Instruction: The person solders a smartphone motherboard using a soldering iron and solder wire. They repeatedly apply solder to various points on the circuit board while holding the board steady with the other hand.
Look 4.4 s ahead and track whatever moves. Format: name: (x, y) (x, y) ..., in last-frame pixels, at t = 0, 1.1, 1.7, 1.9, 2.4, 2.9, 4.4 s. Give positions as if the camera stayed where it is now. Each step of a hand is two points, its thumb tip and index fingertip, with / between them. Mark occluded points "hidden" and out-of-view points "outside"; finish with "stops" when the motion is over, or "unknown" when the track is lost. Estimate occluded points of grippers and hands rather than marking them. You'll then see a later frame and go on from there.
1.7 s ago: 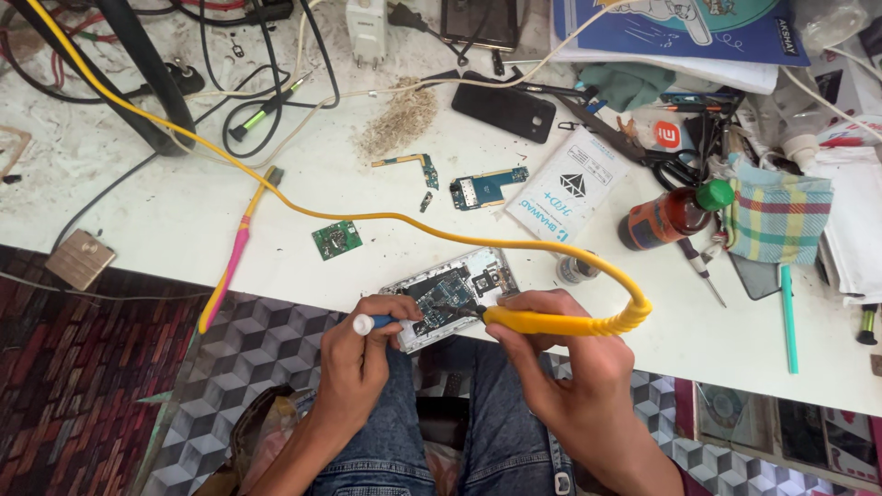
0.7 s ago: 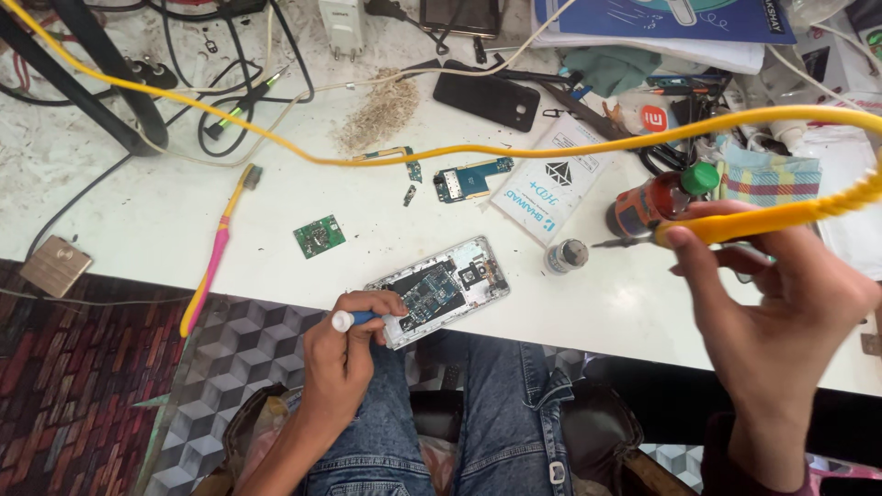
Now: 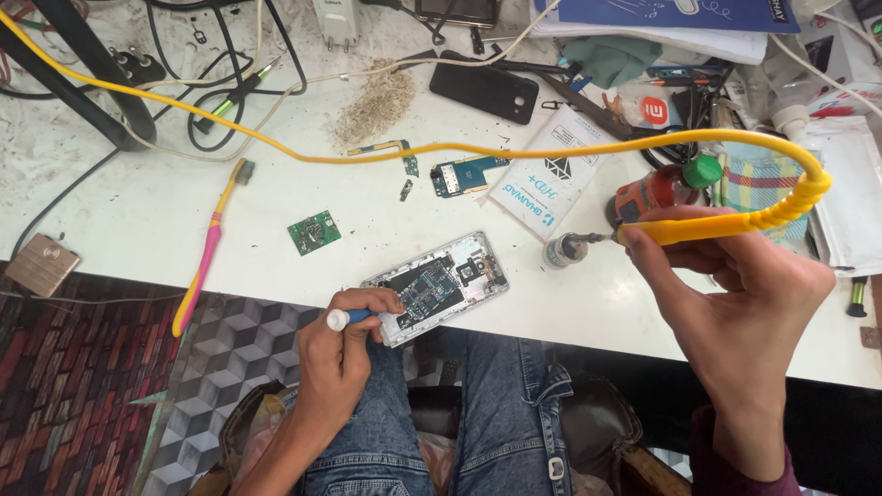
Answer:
yellow soldering iron: (689, 229) (558, 297) (517, 302) (519, 303) (517, 304) (521, 301) (512, 316)
right hand: (636, 233)/(668, 205) (515, 305)/(533, 270) (481, 313)/(492, 278) (481, 315)/(490, 283) (480, 314)/(488, 286) (482, 310)/(489, 282) (470, 316)/(484, 292)

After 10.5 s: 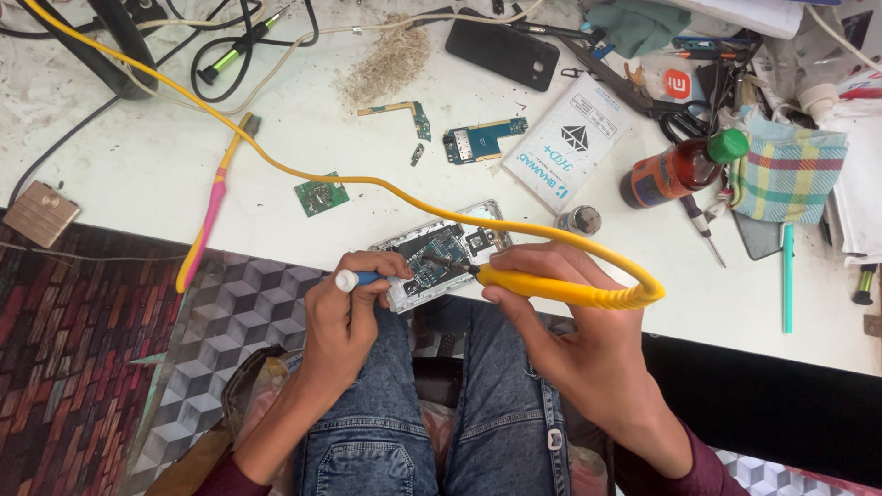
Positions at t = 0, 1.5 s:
yellow soldering iron: (537, 285) (723, 203)
right hand: (492, 294)/(500, 261) (670, 203)/(707, 176)

